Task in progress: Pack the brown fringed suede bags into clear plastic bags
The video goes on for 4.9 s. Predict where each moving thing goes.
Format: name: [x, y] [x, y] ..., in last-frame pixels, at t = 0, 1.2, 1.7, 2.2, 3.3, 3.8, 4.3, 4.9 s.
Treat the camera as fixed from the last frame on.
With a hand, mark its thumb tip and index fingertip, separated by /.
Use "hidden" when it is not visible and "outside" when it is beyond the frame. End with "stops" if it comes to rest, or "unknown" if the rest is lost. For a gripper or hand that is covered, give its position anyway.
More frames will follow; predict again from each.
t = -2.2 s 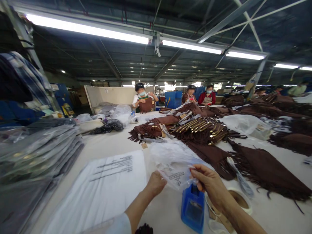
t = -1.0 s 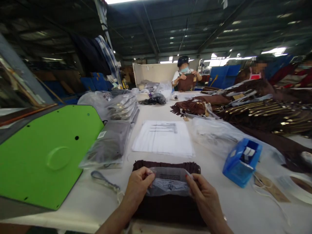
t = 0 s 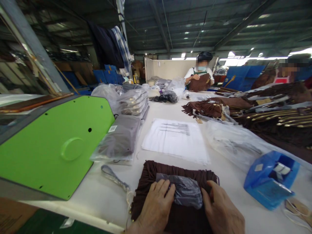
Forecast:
small clear plastic bag: [179, 190] [173, 186] [173, 186] [173, 186] [176, 185] [176, 187] [176, 188] [178, 191]
left hand: [168, 195]/[175, 186] [119, 205]/[120, 205] outside outside/[130, 226] [168, 203]/[170, 186] [124, 181]/[124, 184] [125, 182]/[122, 181] [153, 197]/[165, 184]
right hand: [205, 189]/[206, 181] [177, 197]/[173, 181] [177, 197]/[174, 181] [178, 198]/[173, 181] [181, 203]/[173, 189] [178, 204]/[172, 190] [178, 204]/[172, 190] [187, 203]/[179, 192]

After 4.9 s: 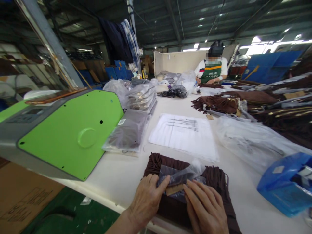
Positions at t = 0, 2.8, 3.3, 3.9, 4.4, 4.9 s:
small clear plastic bag: [180, 184] hidden hidden hidden hidden [178, 175]
large clear plastic bag with printed text: [183, 135] [183, 135] [183, 135] [175, 138] [178, 138] [179, 137]

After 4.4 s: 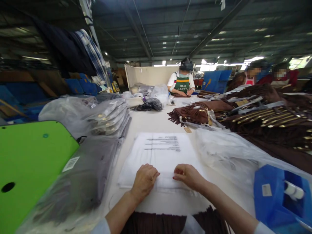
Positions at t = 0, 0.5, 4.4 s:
brown fringed suede bag: [168, 224] [168, 224] outside
large clear plastic bag with printed text: [161, 159] [163, 165] outside
left hand: [157, 173]/[156, 177] [125, 171]/[131, 173] outside/[109, 226]
right hand: [174, 176]/[176, 177] [200, 172]/[193, 175] outside

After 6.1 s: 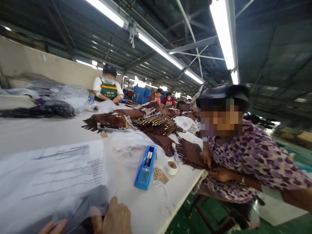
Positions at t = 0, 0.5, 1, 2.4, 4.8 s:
large clear plastic bag with printed text: [32, 203] [31, 203] [38, 200] [34, 210] [27, 220]

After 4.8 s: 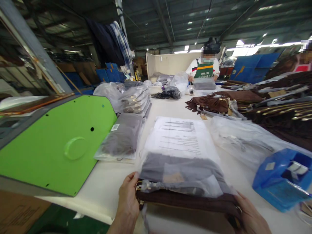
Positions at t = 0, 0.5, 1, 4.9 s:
brown fringed suede bag: [184, 183] [182, 184] [182, 186] [184, 174]
large clear plastic bag with printed text: [181, 155] [180, 154] [180, 155] [184, 177]
left hand: [139, 173]/[138, 172] [140, 176]/[137, 171] [141, 174]/[138, 170] [152, 183]/[144, 178]

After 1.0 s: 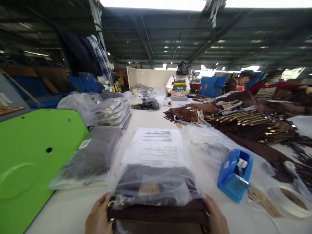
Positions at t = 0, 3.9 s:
brown fringed suede bag: [157, 196] [159, 183]
large clear plastic bag with printed text: [156, 164] [159, 186]
left hand: [113, 193]/[110, 189] [126, 202]/[116, 197]
right hand: [200, 210]/[196, 191] [194, 213]/[204, 225]

